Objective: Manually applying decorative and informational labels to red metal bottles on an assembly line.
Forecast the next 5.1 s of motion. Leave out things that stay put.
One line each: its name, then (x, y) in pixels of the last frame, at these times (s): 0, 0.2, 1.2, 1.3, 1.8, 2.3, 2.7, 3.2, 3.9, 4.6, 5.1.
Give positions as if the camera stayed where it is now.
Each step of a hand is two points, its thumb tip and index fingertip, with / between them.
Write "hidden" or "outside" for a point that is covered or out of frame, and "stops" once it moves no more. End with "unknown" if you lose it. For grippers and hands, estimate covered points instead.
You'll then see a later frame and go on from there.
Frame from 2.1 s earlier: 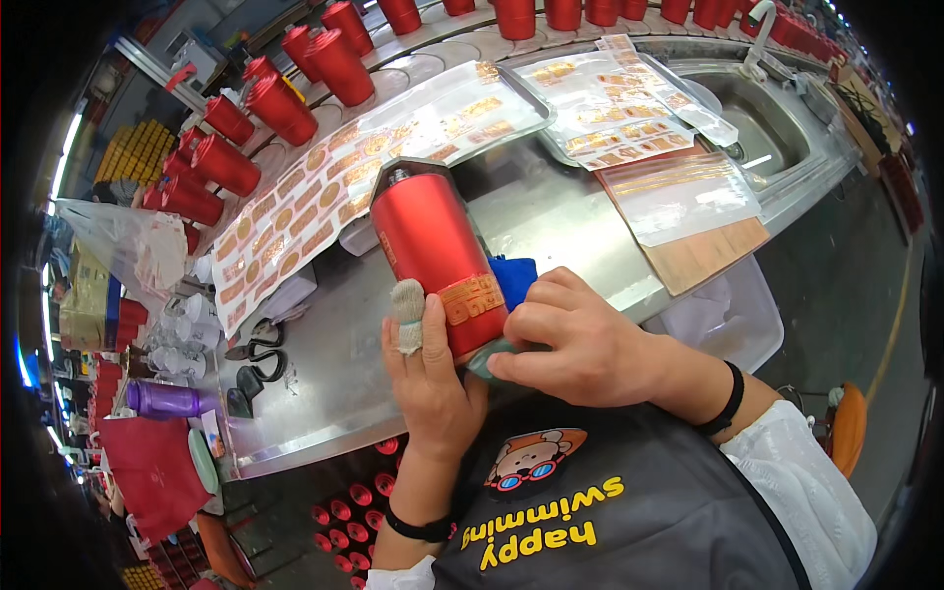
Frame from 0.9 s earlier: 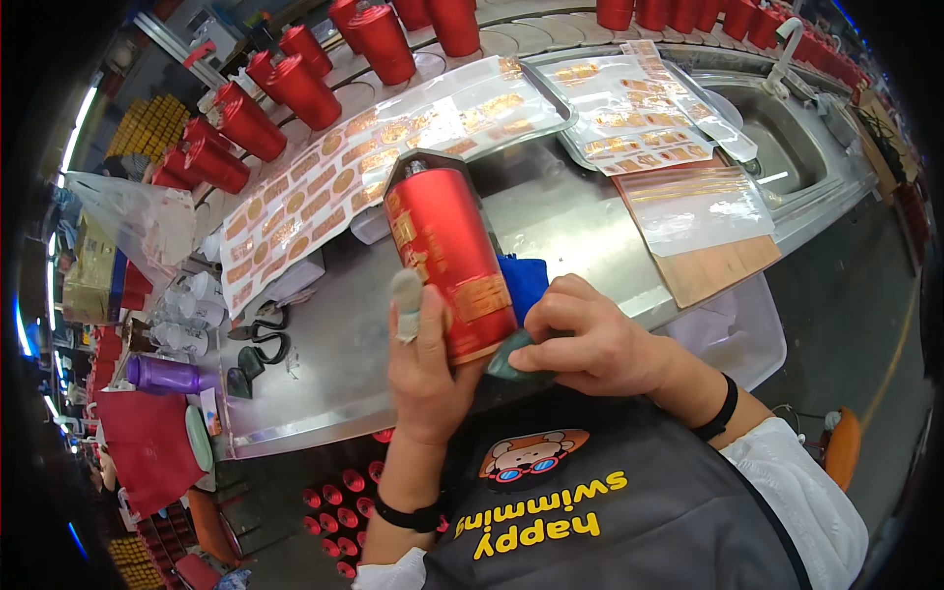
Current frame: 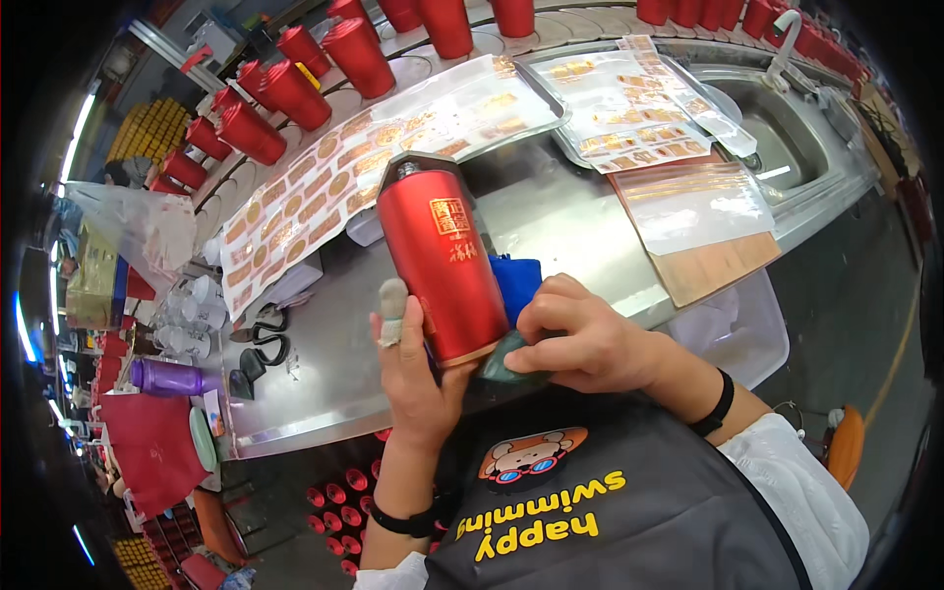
green plastic squeegee: (507, 360) (513, 359) (523, 360) (507, 357) (541, 290) (442, 236) (462, 209) (547, 234) (450, 226) (534, 294) (532, 291)
left hand: (478, 350)/(416, 299) (488, 339)/(446, 280) (471, 353)/(410, 303) (465, 356)/(406, 306) (490, 353)/(417, 303) (494, 349)/(412, 297) (490, 355)/(404, 297) (491, 360)/(407, 297) (502, 363)/(411, 291) (488, 356)/(391, 296) (485, 366)/(456, 346)
right hand: (542, 364)/(513, 365) (542, 362)/(524, 361) (545, 363)/(531, 363) (537, 365)/(524, 366) (539, 314)/(528, 284) (456, 256)/(440, 239) (462, 209)/(462, 182) (549, 245)/(535, 199) (450, 198)/(448, 163) (528, 318)/(520, 295) (526, 288)/(527, 268)

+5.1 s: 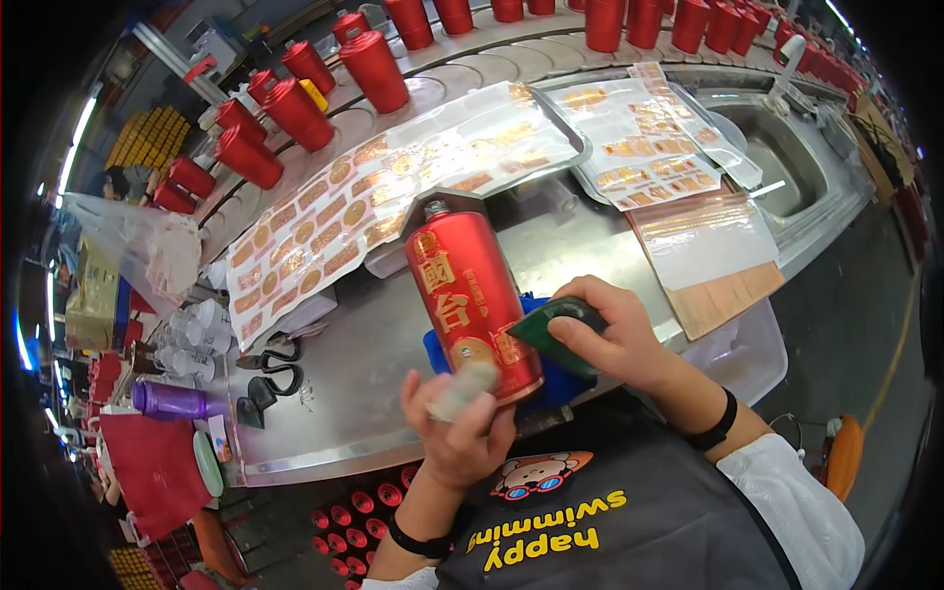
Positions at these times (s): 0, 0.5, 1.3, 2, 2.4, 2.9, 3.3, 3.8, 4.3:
red metal bottle: (472, 305) (474, 304) (481, 301) (479, 307) (389, 410) (324, 583) (330, 485) hidden hidden
green plastic squeegee: (556, 330) (505, 284) (528, 331) (557, 366) hidden hidden hidden (487, 252) hidden
left hand: (508, 402)/(484, 387) (514, 390)/(418, 337) (528, 390)/(434, 322) (403, 211)/(451, 205) (197, 426)/(228, 378) outside (323, 483)/(315, 488) (380, 449)/(374, 451) (385, 403)/(383, 402)
right hand: (551, 329)/(550, 308) (502, 330)/(497, 304) (529, 355)/(516, 333) (538, 381)/(525, 316) (527, 425)/(501, 376) (418, 497)/(352, 503) (432, 407)/(386, 397) (484, 229)/(454, 219) (404, 37)/(379, 25)

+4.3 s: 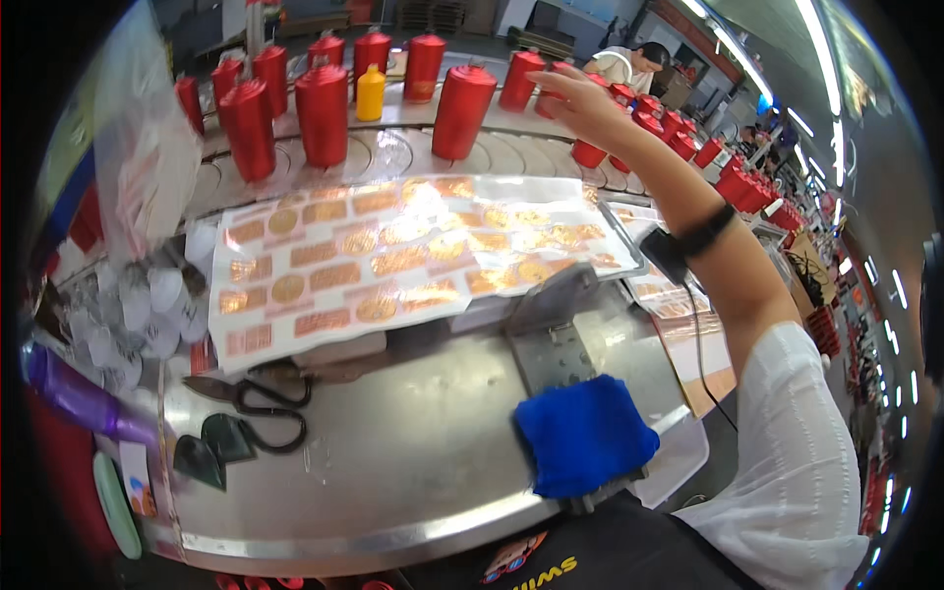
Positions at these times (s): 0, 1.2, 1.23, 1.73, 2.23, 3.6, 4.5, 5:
red metal bottle: hidden (641, 422) (630, 421) (575, 378) (546, 391) (540, 407) (546, 402) (549, 402)
green plastic squeegee: hidden (665, 298) (650, 302) (603, 303) hidden hidden hidden hidden
left hand: (338, 470)/(333, 467) (648, 385)/(614, 335) (639, 380)/(612, 343) (568, 321)/(555, 315) (517, 337)/(520, 334) (505, 369)/(492, 353) (511, 363)/(503, 347) (515, 364)/(504, 346)
right hand: (544, 102)/(527, 76) (650, 299)/(639, 300) (633, 304)/(618, 302) (611, 310)/(593, 288) (668, 261)/(663, 260) (610, 222)/(614, 211) stops

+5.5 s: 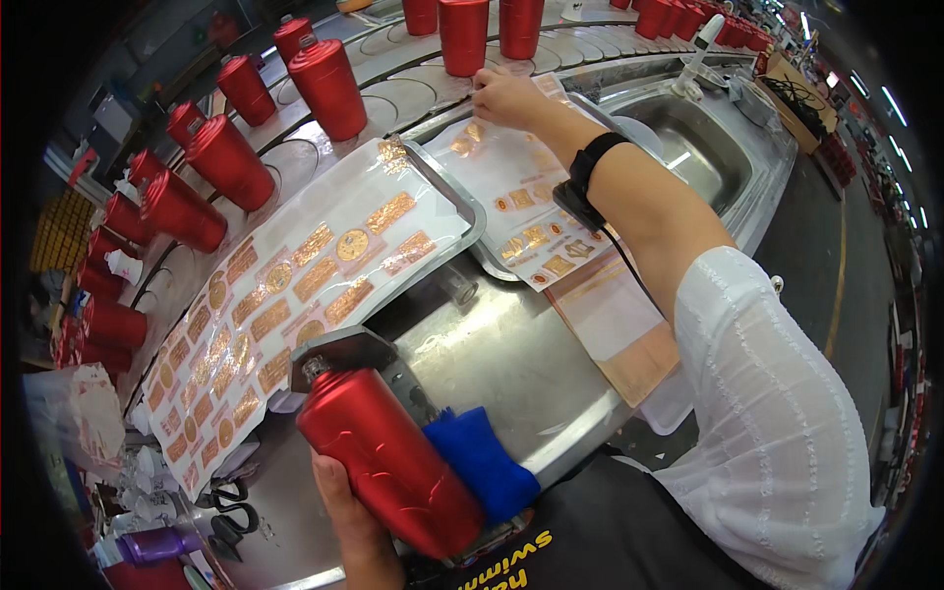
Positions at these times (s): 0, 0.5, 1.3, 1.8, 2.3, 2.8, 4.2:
gold Chinese character decal: (468, 140) (512, 163) outside (374, 460) (368, 460) (366, 459) (367, 450)
left hand: (306, 460)/(340, 406) (321, 440)/(357, 391) (291, 458)/(289, 397) (397, 456)/(309, 404) (386, 465)/(313, 406) (389, 469)/(310, 406) (342, 480)/(304, 410)
right hand: (477, 114)/(483, 110) (492, 138)/(496, 128) (387, 424)/(366, 386) (330, 397)/(333, 374) (323, 402)/(329, 380) (322, 400)/(327, 380) (408, 456)/(395, 354)

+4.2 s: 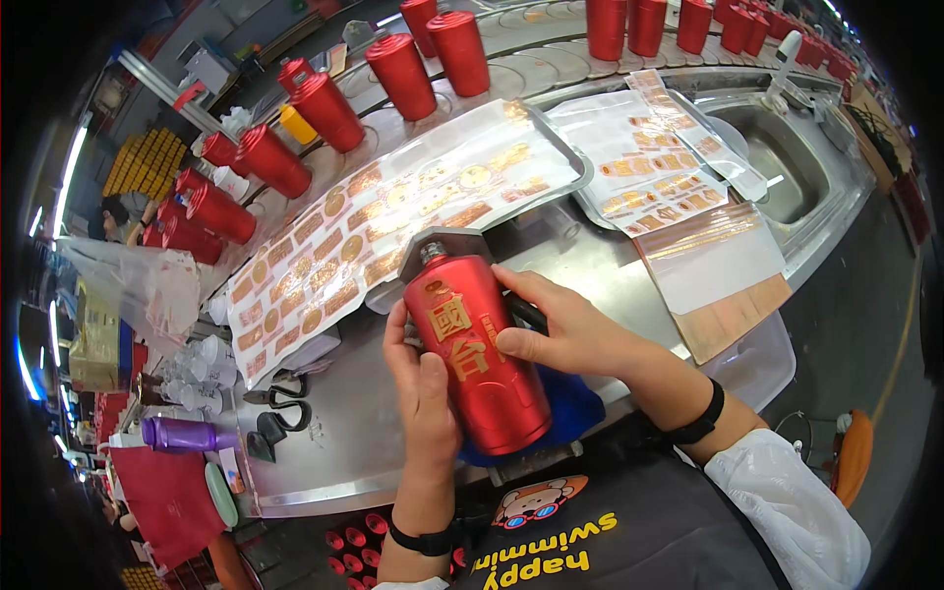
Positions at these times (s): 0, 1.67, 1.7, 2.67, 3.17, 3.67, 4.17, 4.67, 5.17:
left hand: (427, 356)/(402, 303) (453, 300)/(421, 273) (453, 300)/(421, 273) (452, 314)/(417, 281) (446, 312)/(417, 279) (441, 312)/(421, 279) (429, 313)/(417, 276) (422, 314)/(414, 279) (444, 341)/(414, 291)
right hand: (494, 348)/(497, 270) (489, 358)/(503, 260) (490, 357)/(503, 260) (447, 274)/(448, 261) (445, 271)/(449, 259) unknown

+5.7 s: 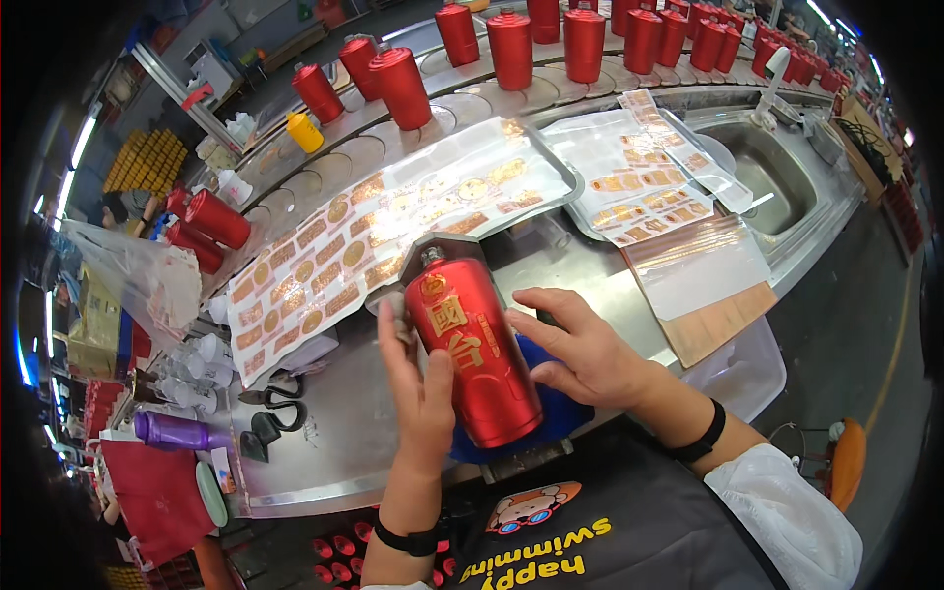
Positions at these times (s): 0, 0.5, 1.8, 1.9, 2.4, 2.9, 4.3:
green plastic squeegee: hidden (566, 281) (425, 250) (449, 235) (484, 264) (487, 263) (504, 253)
left hand: (441, 348)/(390, 299) (489, 374)/(475, 308) (471, 379)/(430, 327) (470, 379)/(425, 326) (471, 354)/(449, 289) (443, 345)/(431, 300) (421, 290)/(433, 279)
right hand: (530, 376)/(511, 318) (563, 298)/(554, 260) (431, 275)/(421, 249) (438, 237)/(438, 213) (474, 252)/(478, 239) (479, 256)/(481, 239) (501, 241)/(481, 216)

